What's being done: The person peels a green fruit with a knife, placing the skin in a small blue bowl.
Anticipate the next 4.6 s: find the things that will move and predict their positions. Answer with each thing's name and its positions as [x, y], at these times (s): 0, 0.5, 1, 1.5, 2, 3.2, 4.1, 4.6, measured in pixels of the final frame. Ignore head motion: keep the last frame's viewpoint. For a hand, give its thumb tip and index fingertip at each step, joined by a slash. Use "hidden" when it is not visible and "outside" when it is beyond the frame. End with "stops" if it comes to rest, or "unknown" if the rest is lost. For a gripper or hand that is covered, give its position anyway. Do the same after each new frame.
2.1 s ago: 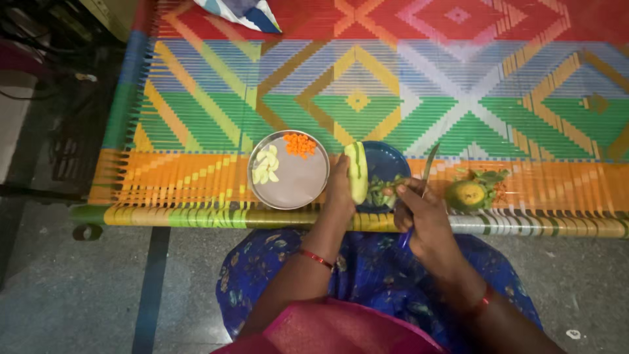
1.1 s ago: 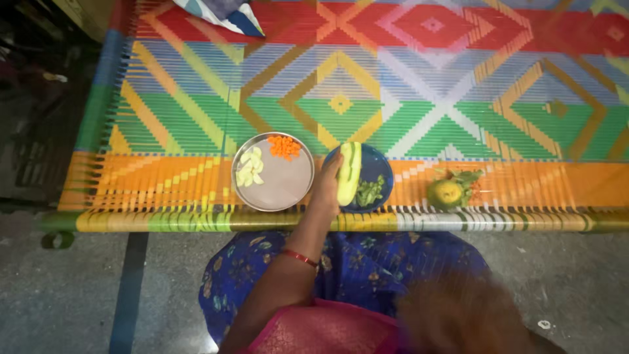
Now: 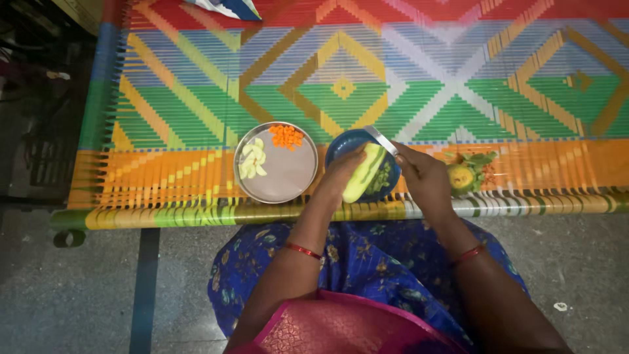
peeled green cucumber: [364, 172] [362, 175] [361, 177] [357, 167] [358, 168] [352, 165] [349, 162] [353, 165]
small knife with blue handle: [387, 146] [386, 148] [383, 153] [361, 178] [381, 157] [377, 168] [395, 155] [363, 173]
left hand: [364, 154]/[371, 145] [362, 155]/[372, 148] [358, 157]/[370, 155] [349, 149]/[364, 147] [349, 148]/[360, 142] [343, 147]/[353, 141] [339, 145]/[342, 137] [344, 151]/[351, 145]
right hand: [396, 158]/[396, 142] [397, 159]/[396, 145] [394, 163]/[394, 156] [374, 183]/[378, 187] [393, 166]/[391, 172] [385, 179]/[382, 188] [396, 177]/[385, 168] [364, 193]/[358, 177]

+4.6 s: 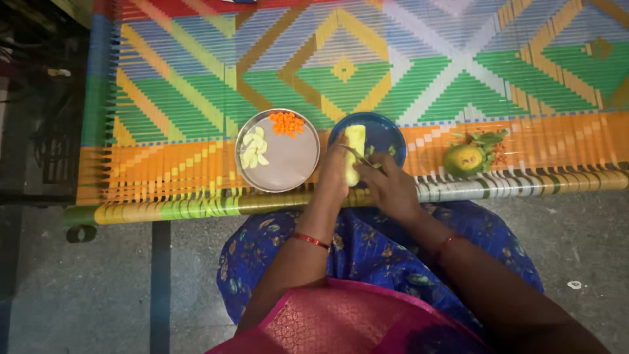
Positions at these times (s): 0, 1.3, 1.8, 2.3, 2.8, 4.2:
peeled green cucumber: [354, 152] [314, 139] [313, 138] [314, 137] [315, 135] [286, 147]
small knife with blue handle: [364, 160] [393, 123] [566, 98] hidden hidden [426, 146]
small blue bowl: [371, 147] [362, 150] [510, 107] [500, 131] [532, 124] [382, 156]
left hand: [344, 139]/[352, 132] [298, 125]/[309, 120] [298, 124]/[309, 117] [301, 124]/[309, 116] [302, 122]/[312, 115] [286, 136]/[274, 130]
right hand: [365, 181]/[358, 165] [390, 137]/[405, 112] [540, 127]/[553, 125] [523, 159]/[532, 160] [551, 155]/[557, 158] [417, 160]/[422, 150]

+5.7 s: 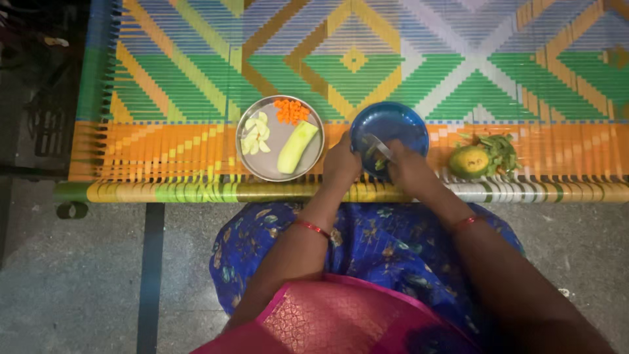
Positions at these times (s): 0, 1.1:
right hand: [392, 163]/[388, 148] [407, 163]/[397, 137]

